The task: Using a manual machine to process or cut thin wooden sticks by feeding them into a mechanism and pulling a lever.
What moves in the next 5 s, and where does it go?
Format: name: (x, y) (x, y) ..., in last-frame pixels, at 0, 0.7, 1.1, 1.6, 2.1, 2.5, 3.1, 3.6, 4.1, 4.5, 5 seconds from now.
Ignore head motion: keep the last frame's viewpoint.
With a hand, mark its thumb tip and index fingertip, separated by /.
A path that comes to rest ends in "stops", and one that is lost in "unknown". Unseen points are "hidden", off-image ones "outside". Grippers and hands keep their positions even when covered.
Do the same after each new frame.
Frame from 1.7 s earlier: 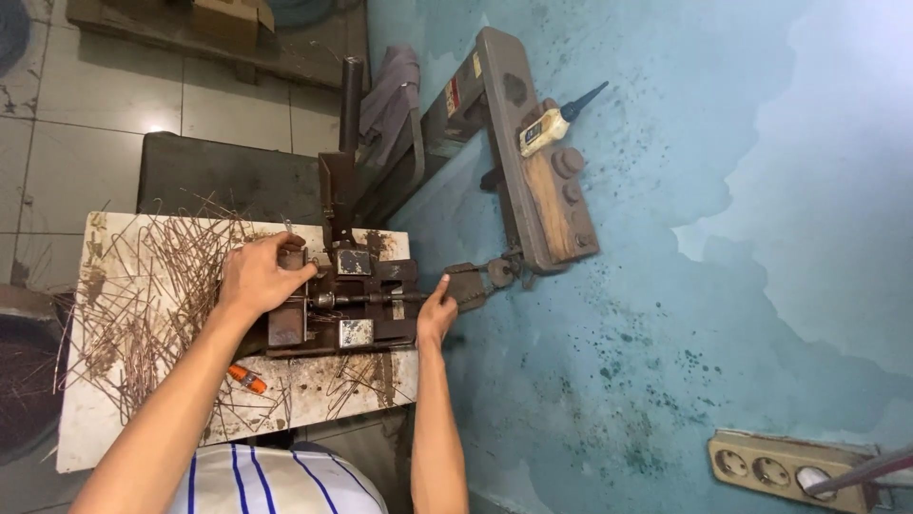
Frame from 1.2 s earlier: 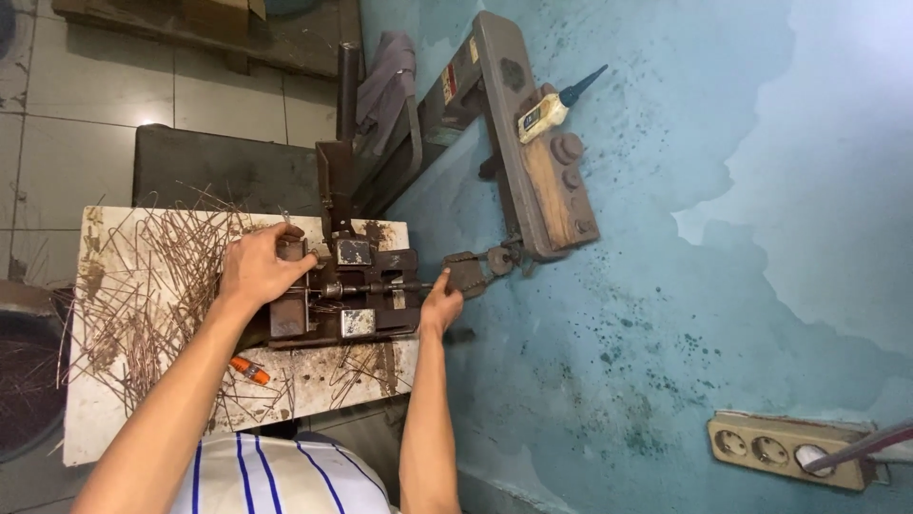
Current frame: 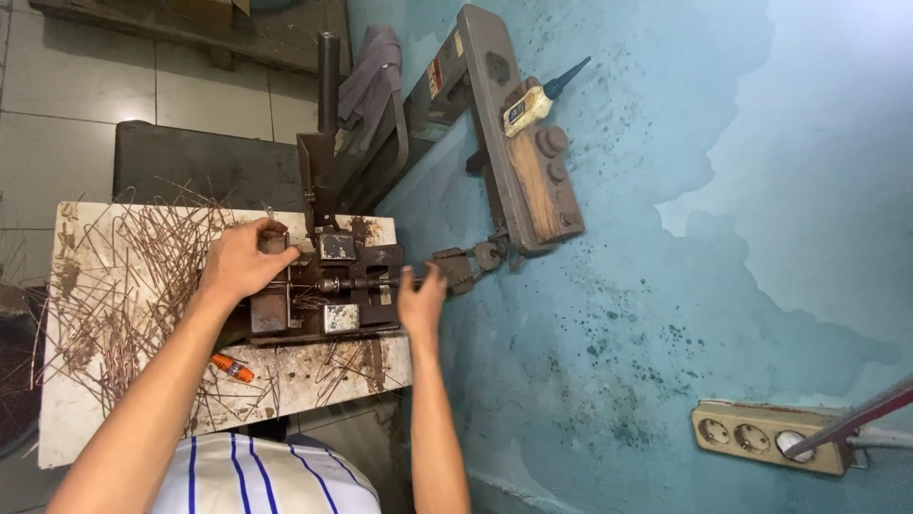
left hand: (296, 258)/(285, 243) (271, 216)/(273, 229) (273, 220)/(276, 234) (276, 223)/(277, 234) (271, 219)/(273, 231) (275, 220)/(276, 231) (170, 326)/(165, 307) (142, 339)/(128, 327) (193, 380)/(170, 362) (204, 369)/(177, 343) (194, 353)/(169, 357)
right hand: (407, 267)/(422, 265) (301, 289)/(306, 298) (308, 297)/(306, 302) (306, 295)/(306, 301) (309, 300)/(308, 299) (316, 303)/(311, 293) (312, 278)/(315, 275) (309, 279)/(312, 278) stops

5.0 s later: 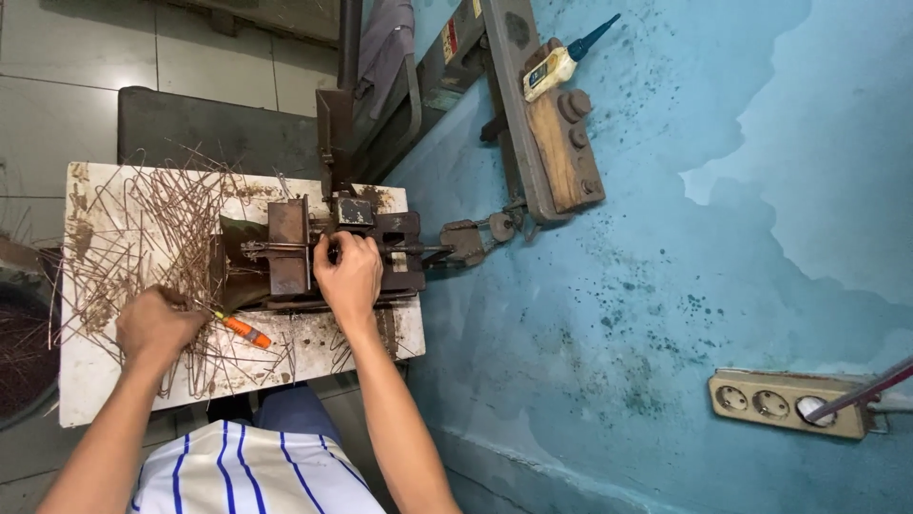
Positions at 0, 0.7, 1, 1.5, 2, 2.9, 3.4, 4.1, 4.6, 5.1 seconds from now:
thin copper-colored stick: hidden hidden (155, 272) (181, 243) (307, 243) (322, 245) (316, 246) (315, 247) (323, 246) hidden
orange-handled screwdriver: (242, 330) (245, 334) (242, 335) (264, 327) stops
left hand: (211, 315)/(186, 318) (202, 298)/(184, 314) (173, 275)/(162, 279) (171, 255)/(172, 239) (260, 243)/(265, 227) (294, 290)/(306, 249) (290, 288)/(305, 251) (290, 292)/(299, 258) (320, 288)/(302, 250) (313, 296)/(317, 238)
right hand: (327, 241)/(329, 245) (328, 240)/(330, 244) (327, 241)/(330, 243) (306, 242)/(321, 211) (349, 247)/(348, 224) (351, 249)/(341, 241) (359, 260)/(331, 251) (328, 312)/(314, 257) (311, 332)/(314, 288) (418, 250)/(452, 240)

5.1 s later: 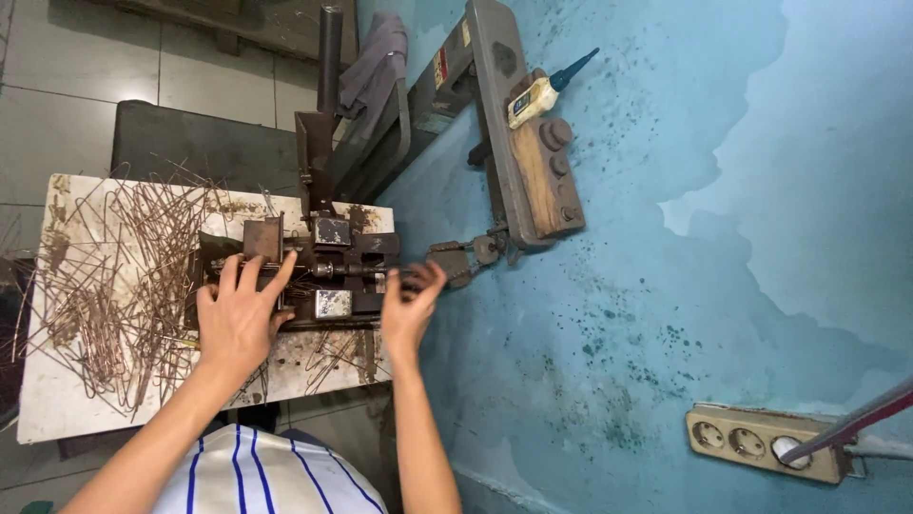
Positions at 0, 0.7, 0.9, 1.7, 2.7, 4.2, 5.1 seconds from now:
hinged metal lever with black handle: (327, 93) (327, 93) (327, 93) (327, 93) (327, 93) (345, 329) (346, 311)
metal crank handle with spindle: (412, 276) (417, 271) (416, 270) (414, 273) (412, 274) (412, 276) (439, 303)
left hand: (285, 316)/(290, 258) (283, 314)/(290, 273) (292, 309)/(294, 254) (293, 315)/(279, 257) (285, 144)/(254, 130) (346, 391)/(382, 312) (371, 381)/(357, 384)
right hand: (394, 272)/(429, 262) (416, 260)/(416, 268) (420, 255)/(423, 263) (401, 263)/(423, 273) (389, 261)/(420, 271) (412, 304)/(411, 261) (461, 334)/(465, 341)

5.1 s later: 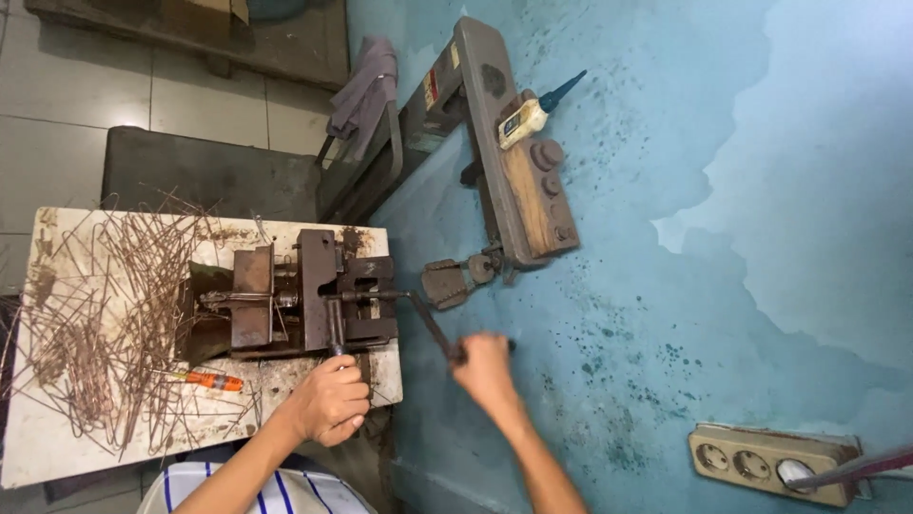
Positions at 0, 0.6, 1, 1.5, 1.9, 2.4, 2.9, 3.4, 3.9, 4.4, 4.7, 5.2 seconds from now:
metal crank handle with spindle: (432, 326) (408, 252) (406, 328) (433, 265) (409, 286) (436, 320) (421, 251) (405, 263) (407, 311) (408, 298) (421, 340) (425, 254)
right hand: (456, 359)/(460, 365) (428, 249)/(422, 207) (402, 368)/(406, 358) (462, 245)/(463, 237) (392, 312)/(398, 252) (463, 346)/(463, 346) (439, 226)/(442, 206) (400, 275)/(412, 231) (401, 372)/(415, 343) (384, 337)/(397, 293) (430, 393)/(434, 392) (449, 224)/(454, 230)

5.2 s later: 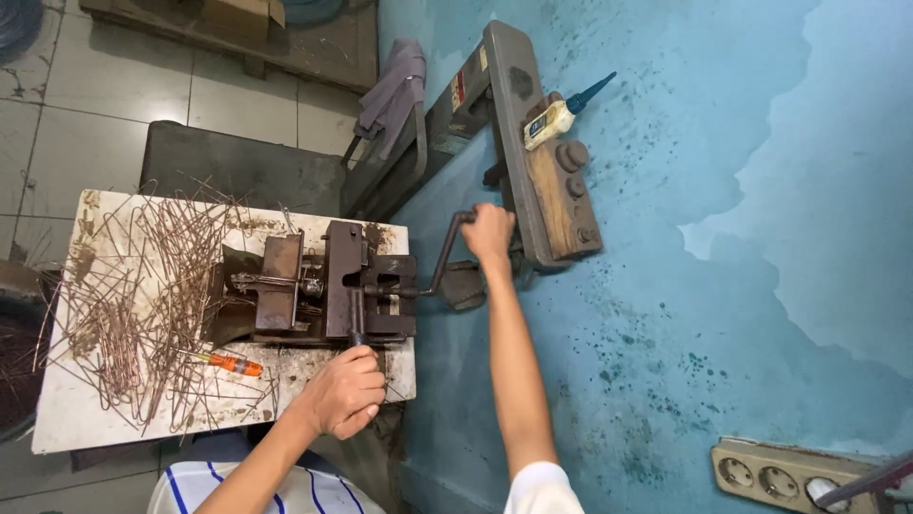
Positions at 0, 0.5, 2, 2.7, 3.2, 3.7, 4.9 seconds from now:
hinged metal lever with black handle: (357, 327) (356, 328) (356, 328) (367, 320) (361, 139) (351, 120) (353, 117)
metal crank handle with spindle: (445, 253) (421, 268) (458, 297) (419, 303) (428, 299) (435, 300) (426, 296)
left hand: (377, 404)/(364, 408) (376, 408)/(363, 409) (384, 399)/(369, 390) (347, 320)/(352, 272) (329, 157)/(328, 179) (336, 131)/(330, 153) (313, 248)/(300, 248)
right hand: (470, 225)/(475, 230) (439, 257)/(424, 232) (493, 307)/(489, 298) (408, 339)/(418, 314) (429, 281)/(431, 287) (440, 287)/(432, 299) (307, 299)/(312, 294)

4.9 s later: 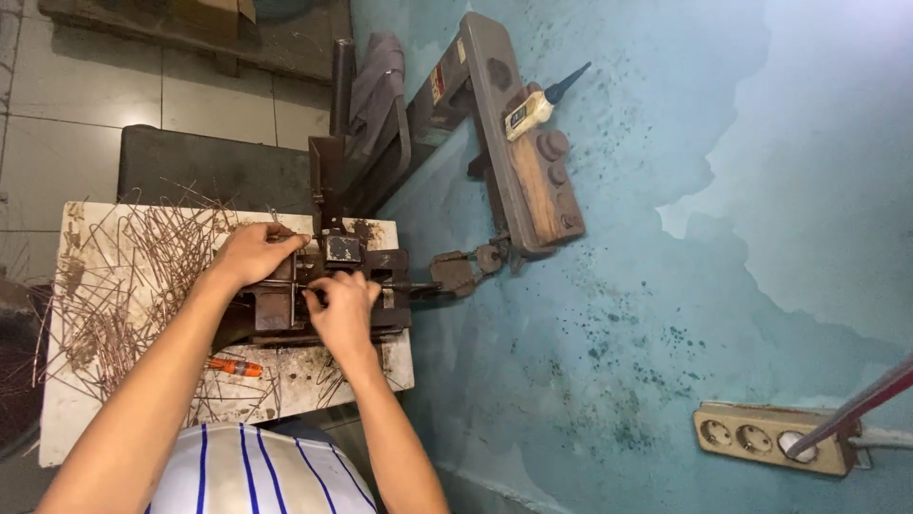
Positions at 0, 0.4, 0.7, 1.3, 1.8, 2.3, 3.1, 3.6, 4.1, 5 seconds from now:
right hand: (306, 299)/(310, 294) (305, 291)/(307, 292) (309, 294)/(308, 297) (315, 305)/(305, 293) (308, 287)/(307, 294) (308, 288)/(306, 295) (304, 285)/(308, 297) (302, 290)/(306, 296) (303, 285)/(308, 299) (322, 276)/(322, 299)

